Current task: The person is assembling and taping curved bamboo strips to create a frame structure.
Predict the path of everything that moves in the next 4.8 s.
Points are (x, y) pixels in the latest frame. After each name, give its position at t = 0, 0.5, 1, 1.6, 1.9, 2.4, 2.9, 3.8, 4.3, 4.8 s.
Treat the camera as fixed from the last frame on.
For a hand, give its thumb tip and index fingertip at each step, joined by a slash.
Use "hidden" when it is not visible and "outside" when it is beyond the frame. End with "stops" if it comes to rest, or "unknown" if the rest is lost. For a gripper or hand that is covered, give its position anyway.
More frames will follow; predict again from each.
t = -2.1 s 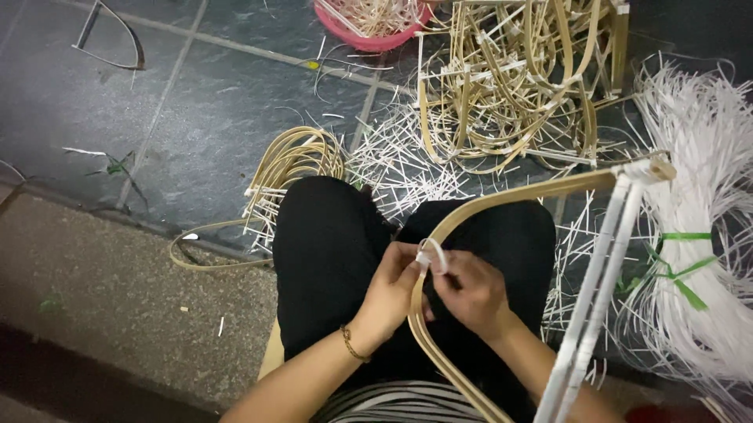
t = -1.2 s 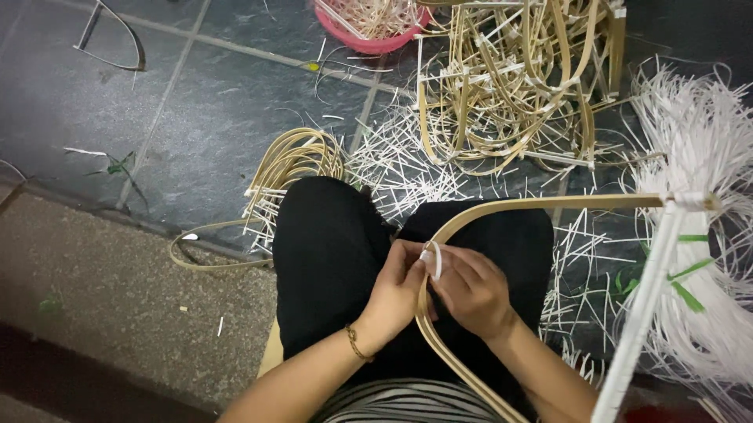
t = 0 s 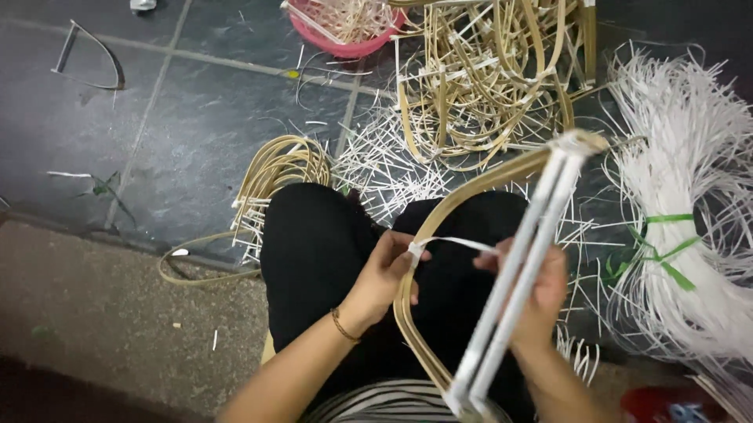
U-shaped bamboo frame with white crossbars: (471, 270) (500, 309) (514, 312) (515, 301) (506, 296) (498, 291) (482, 275) (450, 257) (399, 233) (385, 227)
white binding strip: (453, 241) (448, 242) (437, 266) (434, 263) (435, 259) (436, 256) (439, 260) (458, 252) (467, 248) (471, 290)
left hand: (411, 254)/(416, 246) (413, 251)/(428, 254) (421, 258)/(435, 258) (417, 255)/(437, 259) (414, 255)/(433, 263) (415, 253)/(433, 257) (421, 259)/(436, 267) (419, 264)/(433, 271) (433, 260)/(441, 268) (453, 287)/(460, 308)
right hand: (506, 265)/(518, 251) (438, 267)/(434, 257) (426, 284)/(424, 273) (428, 274)/(424, 263) (426, 277)/(424, 264) (430, 272)/(424, 259) (436, 275)/(433, 264) (439, 278)/(440, 268) (489, 267)/(498, 252) (495, 275)/(498, 282)

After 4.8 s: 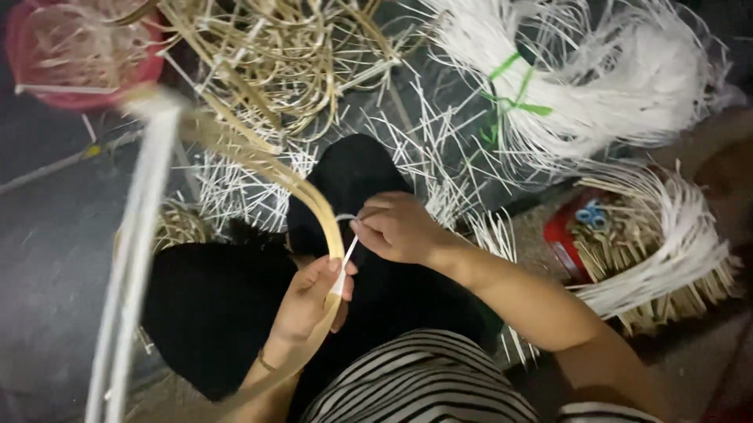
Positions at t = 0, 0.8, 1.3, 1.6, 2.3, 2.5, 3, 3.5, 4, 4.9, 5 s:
U-shaped bamboo frame with white crossbars: (229, 258) (213, 234) (249, 226) (245, 211) (271, 239) (273, 245) (259, 257) (250, 258) (256, 253) (254, 254) (247, 256)
white binding strip: (348, 253) (336, 226) (343, 237) (317, 276) (219, 282) (217, 280) (212, 279) (208, 278) (204, 277) hidden hidden
green-handled scissors: hidden hidden (416, 289) (437, 266) hidden hidden hidden hidden hidden hidden hidden
white binding strip: hidden hidden hidden hidden hidden (481, 204) (265, 201) (260, 206) (283, 303) (257, 257) (237, 259)
left hand: (332, 261)/(352, 273) (321, 256)/(317, 223) (325, 258)/(334, 229) (317, 272)/(302, 228) (233, 286)/(222, 257) (245, 278)/(234, 244) (238, 264)/(242, 276) (235, 254)/(235, 269) (235, 272)/(229, 251) (234, 271)/(230, 253) (233, 265)/(235, 248)
right hand: (354, 227)/(365, 229) (462, 302)/(465, 278) (412, 313)/(417, 262) (431, 283)/(449, 256) (503, 213)/(505, 209) (480, 150)/(468, 154) (265, 201)/(265, 211) (260, 242)/(260, 231) (260, 276)/(246, 270) (260, 233)/(270, 233) (259, 257)/(254, 256)

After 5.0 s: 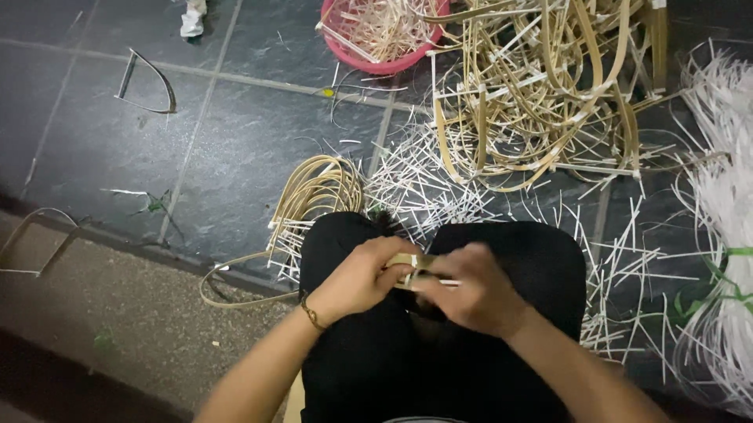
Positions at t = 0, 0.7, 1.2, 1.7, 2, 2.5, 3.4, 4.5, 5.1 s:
U-shaped bamboo frame with white crossbars: (424, 270) (427, 278) (436, 283) (438, 280) (437, 286) (442, 278) (426, 259) (434, 242) (433, 238)
white binding strip: (413, 266) (461, 239) (420, 246) (419, 300) (418, 229) (415, 276) hidden (406, 275) hidden
left hand: (408, 270)/(418, 257) (411, 284)/(416, 269) (411, 290)/(419, 272) (413, 289)/(417, 275) (418, 298)/(423, 272) (412, 286)/(420, 270) (398, 251)/(415, 237) (402, 249)/(420, 260) (408, 254)/(421, 262)
right hand: (431, 278)/(426, 273) (423, 262)/(417, 259) (413, 263)/(426, 280) (416, 317)/(418, 313) (416, 238)/(421, 258) (423, 309)/(414, 301) (447, 220)/(442, 220) (425, 241)/(433, 235) (424, 257)/(428, 245)

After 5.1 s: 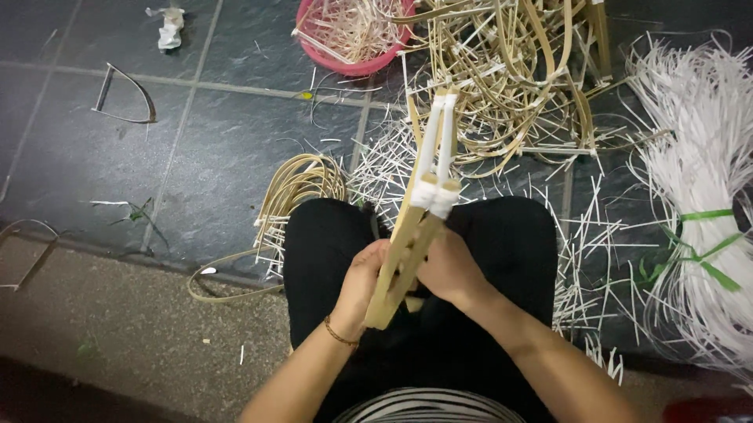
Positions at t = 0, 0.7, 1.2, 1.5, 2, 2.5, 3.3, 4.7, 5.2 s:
U-shaped bamboo frame with white crossbars: (412, 229) (413, 209) (374, 198) (355, 191) (404, 235) (437, 252) (418, 254) stops
white binding strip: hidden hidden (403, 271) (406, 292) (360, 254) (391, 245) hidden hidden hidden
white binding strip: hidden hidden hidden hidden hidden (540, 228) (472, 324) (394, 223) (416, 313)
left hand: (389, 247)/(402, 254) (393, 249)/(404, 251) (382, 246)/(401, 243) (376, 236)/(384, 245) (363, 283)/(350, 271) (399, 251)/(401, 242) (400, 272)/(395, 252) (405, 274)/(406, 253) (403, 260)/(408, 248)
right hand: (404, 248)/(408, 236) (403, 288)/(398, 280) (414, 310)/(413, 311) (466, 315)/(457, 320) (601, 343)/(608, 341) (539, 257)/(539, 241) (412, 282)/(414, 281) (402, 245)/(411, 252) (407, 300)/(406, 291)

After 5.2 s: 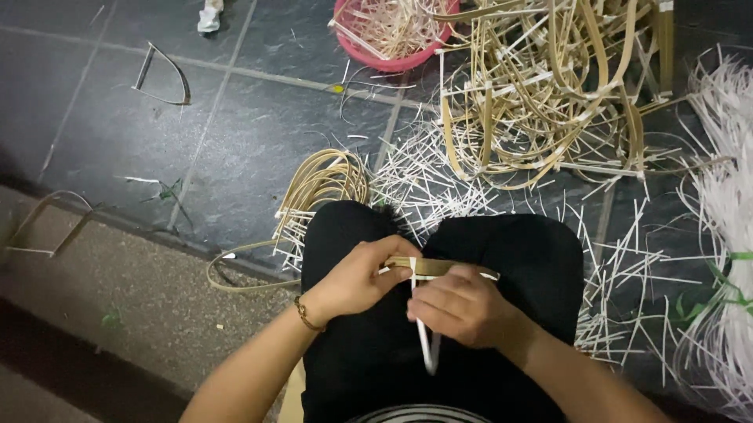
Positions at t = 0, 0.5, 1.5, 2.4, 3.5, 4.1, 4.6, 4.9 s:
U-shaped bamboo frame with white crossbars: (433, 268) (434, 278) (438, 269) (432, 271) (486, 281) (451, 232) (458, 239) (466, 245)
white binding strip: hidden hidden hidden hidden (393, 315) (404, 297) (402, 299) (408, 303)
white binding strip: (421, 329) (426, 210) (449, 347) (417, 290) (430, 249) (429, 242) stops
left hand: (412, 271)/(418, 260) (416, 292)/(419, 262) (400, 278)/(418, 261) (412, 278)/(419, 264) (403, 242)/(413, 236) (410, 253)/(421, 263) stops
right hand: (413, 314)/(412, 305) (416, 232)/(421, 250) (416, 330)/(423, 316) (429, 301)/(421, 291) (455, 249)/(444, 236) (437, 236)/(440, 231) (425, 247)/(433, 241) (425, 251)/(429, 240)

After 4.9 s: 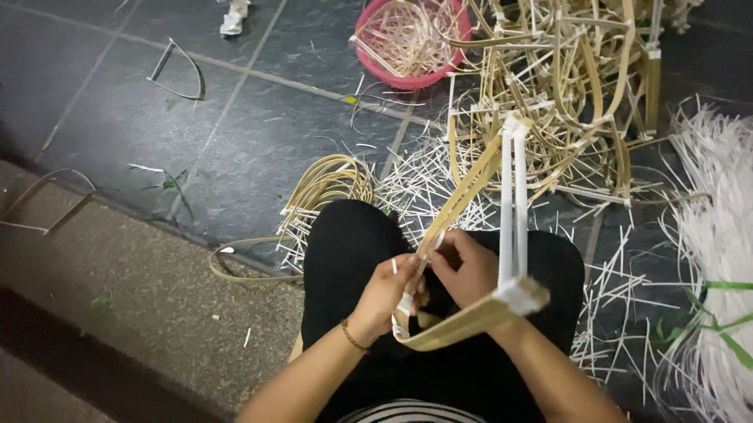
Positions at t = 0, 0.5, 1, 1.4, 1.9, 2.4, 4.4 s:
U-shaped bamboo frame with white crossbars: (468, 253) (454, 244) (436, 235) (422, 231) (421, 237) (459, 227) (349, 288)
white binding strip: (406, 304) (403, 300) hidden hidden hidden hidden (453, 314)
white binding strip: (435, 244) (434, 249) (438, 250) (441, 250) (439, 269) hidden (500, 311)
left hand: (416, 257)/(427, 269) (415, 251)/(431, 267) (414, 259)/(429, 271) (392, 284)/(425, 271) (405, 261)/(418, 263) (423, 262)/(434, 268) (441, 252)/(445, 256)
right hand: (429, 254)/(434, 244) (444, 253)/(448, 248) (433, 258)/(431, 249) (439, 260)/(429, 253) (436, 271)/(434, 267) (439, 274)/(420, 247) outside

